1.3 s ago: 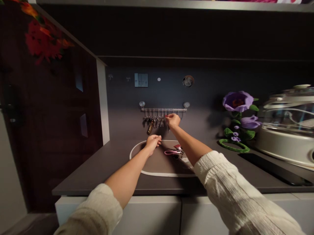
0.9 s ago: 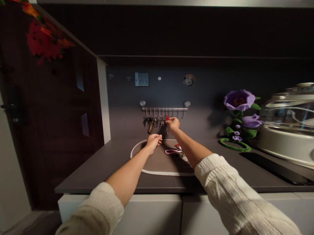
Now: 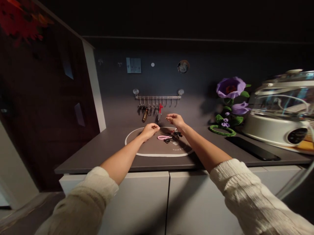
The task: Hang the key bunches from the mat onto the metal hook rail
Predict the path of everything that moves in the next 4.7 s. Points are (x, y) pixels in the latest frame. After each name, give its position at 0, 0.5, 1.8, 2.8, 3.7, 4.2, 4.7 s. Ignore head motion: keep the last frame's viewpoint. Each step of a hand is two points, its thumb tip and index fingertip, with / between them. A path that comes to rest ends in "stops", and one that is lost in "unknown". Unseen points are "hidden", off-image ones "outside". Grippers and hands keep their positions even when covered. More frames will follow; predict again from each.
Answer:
key bunch with pink loop strap: (164, 138) (164, 138) (164, 138) (170, 135) (170, 135) (171, 131) (176, 130)
metal ring of dark keys: (167, 141) (167, 141) (168, 140) (163, 136) (160, 132) (157, 130) (158, 127)
left hand: (161, 128)/(160, 129) (166, 132)/(166, 133) (167, 137)/(166, 138) (161, 131)/(162, 132) (158, 126)/(158, 127) (156, 123)/(157, 125) (158, 121)/(158, 123)
right hand: (167, 118)/(167, 116) (172, 126)/(172, 124) (180, 126)/(178, 126) (178, 137)/(173, 136) (175, 131)/(174, 132) (173, 126)/(174, 129) (177, 118)/(176, 120)

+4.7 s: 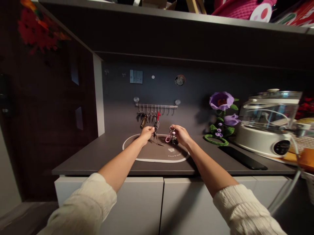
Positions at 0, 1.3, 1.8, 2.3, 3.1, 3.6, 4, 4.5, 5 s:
key bunch with pink loop strap: (171, 137) hidden (164, 119) (162, 117) (161, 118) (161, 119) stops

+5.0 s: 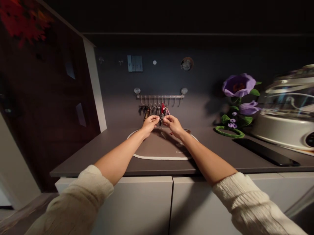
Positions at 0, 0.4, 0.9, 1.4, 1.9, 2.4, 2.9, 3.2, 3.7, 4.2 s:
metal ring of dark keys: (161, 121) (168, 118) (173, 108) (172, 110) stops
left hand: (160, 118)/(159, 118) (161, 124)/(162, 126) (162, 131)/(163, 134) (162, 132)/(163, 135) (162, 133)/(163, 135) (163, 133)/(163, 135) (165, 135)/(166, 137) stops
right hand: (163, 118)/(164, 120) (169, 114)/(171, 116) (173, 104)/(175, 105) (172, 105)/(173, 105) (171, 108)/(171, 107) (174, 110)/(175, 110) (182, 123)/(182, 122) (182, 129)/(182, 128) (180, 132)/(180, 131) (178, 127)/(179, 129)

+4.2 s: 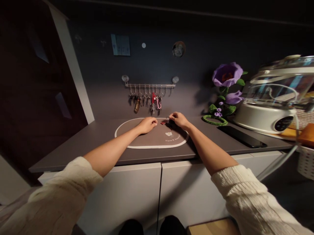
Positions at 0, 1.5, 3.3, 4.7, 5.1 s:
key bunch with dark fob: (170, 123) (157, 120) hidden (167, 105) (167, 105)
left hand: (156, 124)/(158, 125) (156, 113)/(156, 114) (156, 117)/(158, 119) (155, 117)/(157, 119) (156, 120)/(157, 121)
right hand: (169, 116)/(170, 118) (160, 118)/(162, 116) unknown

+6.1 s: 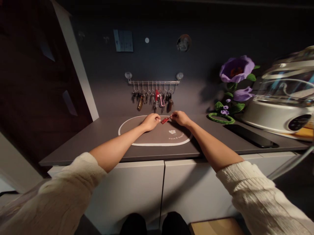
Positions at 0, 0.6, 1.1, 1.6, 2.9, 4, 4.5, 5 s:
key with dark red tag: (165, 121) (162, 119) (162, 119) (162, 117) (180, 89) (179, 94) (177, 95) (176, 95)
left hand: (160, 120)/(161, 120) (162, 117)/(163, 117) (162, 116)/(162, 117) (162, 113)/(161, 114) (161, 120)/(162, 122) (161, 120)/(162, 122) (161, 120)/(162, 122) (157, 116)/(158, 112)
right hand: (171, 118)/(170, 118) (165, 115)/(164, 116) (163, 114)/(164, 115) (163, 114)/(164, 115) (179, 88)/(180, 89) (178, 93)/(178, 93) (181, 94)/(178, 94) unknown

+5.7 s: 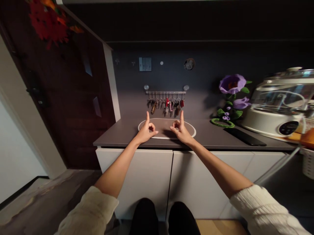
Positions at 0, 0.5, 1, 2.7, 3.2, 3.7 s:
left hand: (158, 132)/(147, 112) (156, 120)/(147, 108) (158, 103)/(151, 101) (153, 92)/(157, 90) (157, 88)/(160, 87) (155, 104)/(158, 103)
right hand: (171, 127)/(181, 111) (174, 116)/(179, 107) (176, 103)/(183, 100) (177, 93)/(184, 93) (182, 88)/(187, 90) (179, 105)/(182, 107)

